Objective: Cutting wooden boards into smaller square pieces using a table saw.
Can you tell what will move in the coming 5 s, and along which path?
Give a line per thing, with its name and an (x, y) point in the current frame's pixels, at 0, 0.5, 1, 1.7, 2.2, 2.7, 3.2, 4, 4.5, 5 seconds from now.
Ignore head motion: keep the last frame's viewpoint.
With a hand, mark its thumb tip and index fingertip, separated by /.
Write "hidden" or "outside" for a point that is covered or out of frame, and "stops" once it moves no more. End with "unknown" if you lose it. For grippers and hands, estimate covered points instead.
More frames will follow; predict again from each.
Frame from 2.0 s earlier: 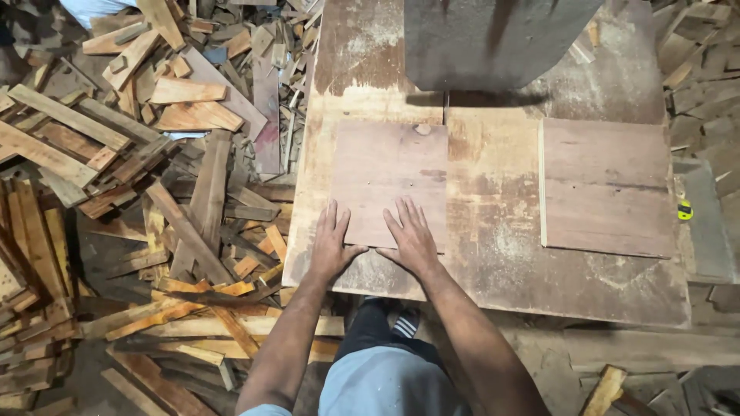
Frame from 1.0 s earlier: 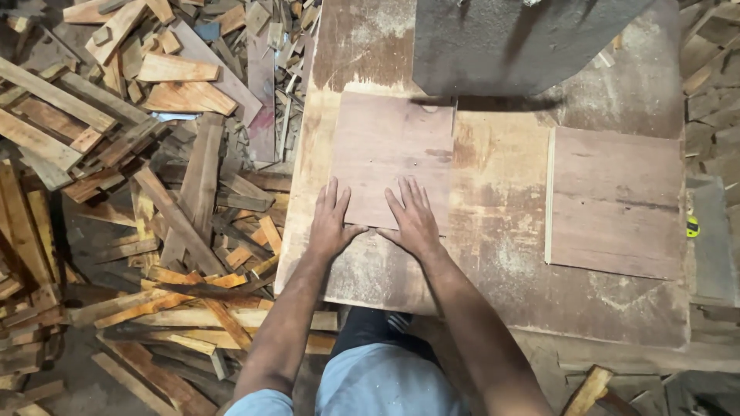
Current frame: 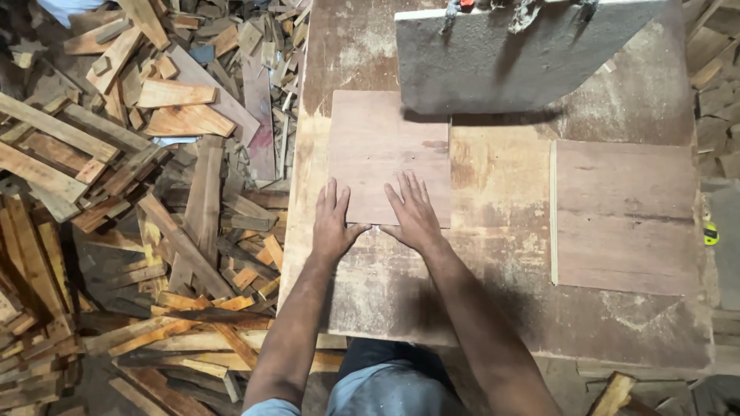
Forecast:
square plywood board with a knot: (388, 158) (391, 143) (391, 129) (395, 119) (403, 94) (393, 188) (394, 168) (400, 96) (401, 125) (397, 261)
left hand: (370, 228)/(346, 188) (370, 215)/(347, 173) (372, 199)/(347, 159) (373, 184)/(349, 144) (382, 165)/(357, 125) (373, 260)/(349, 221) (374, 236)/(352, 196) (380, 167)/(359, 127) (381, 193)/(359, 160) (350, 322)/(325, 289)
right hand: (380, 230)/(387, 184) (382, 213)/(388, 168) (383, 200)/(387, 156) (384, 185)/(388, 140) (391, 160)/(397, 122) (385, 254)/(392, 220) (387, 233)/(393, 197) (390, 164)/(397, 127) (392, 195)/(397, 160) (470, 303)/(477, 277)

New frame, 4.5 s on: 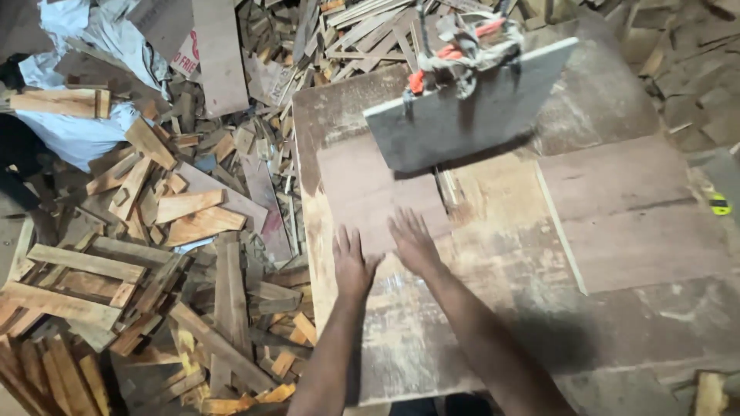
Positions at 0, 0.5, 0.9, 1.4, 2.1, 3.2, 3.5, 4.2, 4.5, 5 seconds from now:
square plywood board with a knot: (384, 190) (413, 316) (417, 290) (414, 279) (416, 280) (411, 267) (411, 262) (407, 249) (405, 243) (404, 236)
left hand: (382, 255)/(354, 230) (384, 391)/(351, 362) (404, 360)/(380, 320) (397, 351)/(376, 310) (397, 348)/(377, 307) (395, 335)/(374, 295) (394, 331)/(373, 291) (392, 319)/(371, 278) (392, 313)/(370, 273) (392, 305)/(370, 266)
right hand: (393, 253)/(389, 221) (497, 341)/(495, 313) (488, 338)/(491, 307) (486, 330)/(488, 298) (485, 328)/(488, 295) (481, 314)/(483, 282) (479, 312)/(482, 279) (475, 296)/(477, 263) (473, 287)/(475, 256) (472, 280)/(473, 248)

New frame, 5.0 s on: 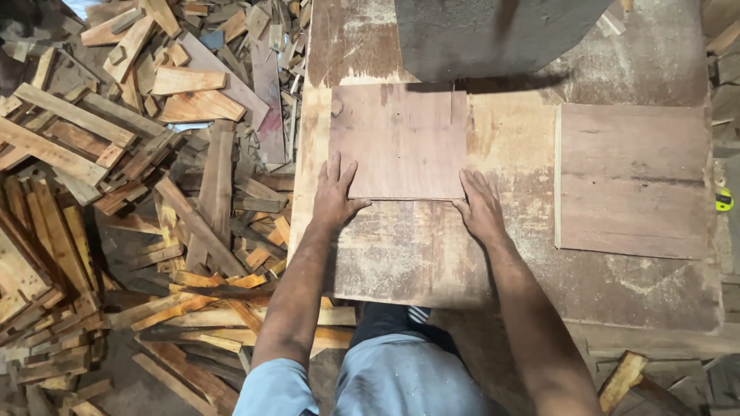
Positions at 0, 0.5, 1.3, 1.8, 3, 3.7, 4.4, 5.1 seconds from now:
square plywood board with a knot: (398, 141) (399, 135) (400, 121) (399, 114) (400, 93) (399, 83) (391, 56) (386, 229)
left hand: (369, 207)/(356, 163) (370, 201)/(356, 156) (372, 186)/(358, 142) (372, 181)/(357, 137) (372, 160)/(357, 115) (372, 149)/(358, 104) (364, 17)/outside (351, 267)/(330, 229)
right hand: (453, 202)/(464, 170) (453, 195)/(464, 164) (455, 181)/(464, 149) (458, 173)/(463, 143) (462, 151)/(462, 123) (463, 140)/(467, 111) unknown

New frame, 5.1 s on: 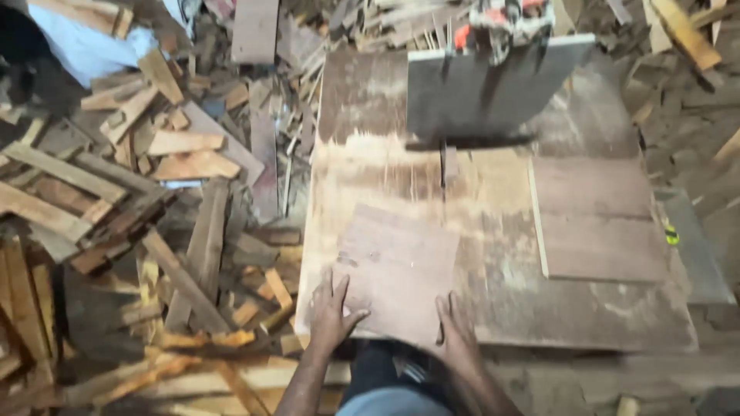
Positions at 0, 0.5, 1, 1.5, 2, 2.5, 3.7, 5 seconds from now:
square plywood board with a knot: (397, 275) (404, 272) (403, 243) (403, 238) (403, 234) (402, 220) (401, 184) (405, 147)
left hand: (365, 313)/(345, 276) (386, 334)/(376, 288) (386, 303)/(375, 260) (385, 299)/(375, 254) (386, 294)/(375, 250) (386, 280)/(374, 236) (387, 239)/(373, 199) (395, 196)/(378, 160)
right hand: (419, 343)/(438, 296) (444, 334)/(456, 297) (401, 303)/(409, 261) (400, 297)/(409, 256) (400, 293)/(408, 251) (399, 278)/(407, 237) (399, 235)/(405, 199) (410, 178)/(411, 160)

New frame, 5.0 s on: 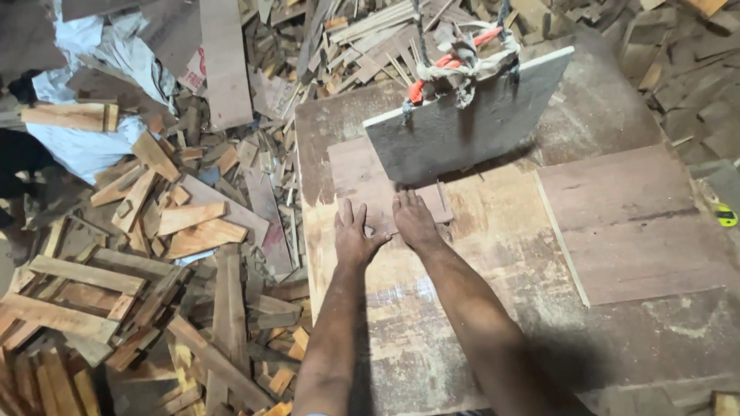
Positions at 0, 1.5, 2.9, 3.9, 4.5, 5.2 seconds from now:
square plywood board with a knot: (387, 185) (415, 374) (413, 308) (411, 295) (404, 275) (399, 260)
left hand: (389, 241)/(362, 206) outside/(370, 378) (404, 375)/(382, 333) (402, 361)/(381, 319) (395, 341)/(374, 300) (391, 322)/(369, 283)
right hand: (402, 216)/(398, 195) outside/(474, 380) (422, 371)/(411, 326) (419, 355)/(409, 312) (410, 335)/(401, 292) (406, 312)/(395, 274)

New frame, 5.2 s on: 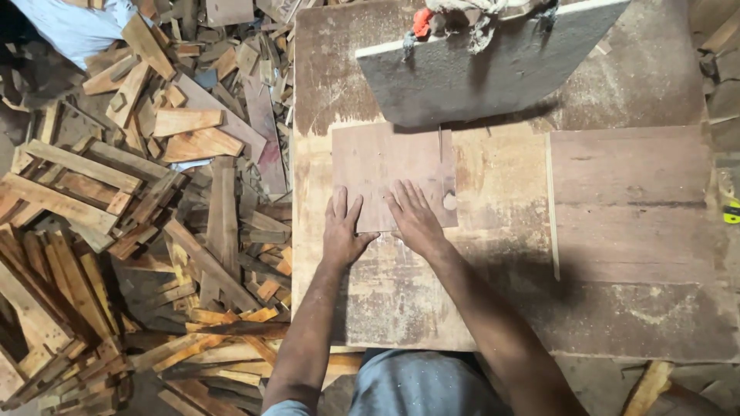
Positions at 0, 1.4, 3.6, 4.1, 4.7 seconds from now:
square plywood board with a knot: (394, 176) (390, 138) (357, 406) outside hidden
left hand: (378, 237)/(359, 196) (374, 196)/(356, 155) outside outside outside/(454, 396)
right hand: (394, 229)/(388, 190) (394, 178)/(387, 152) unknown

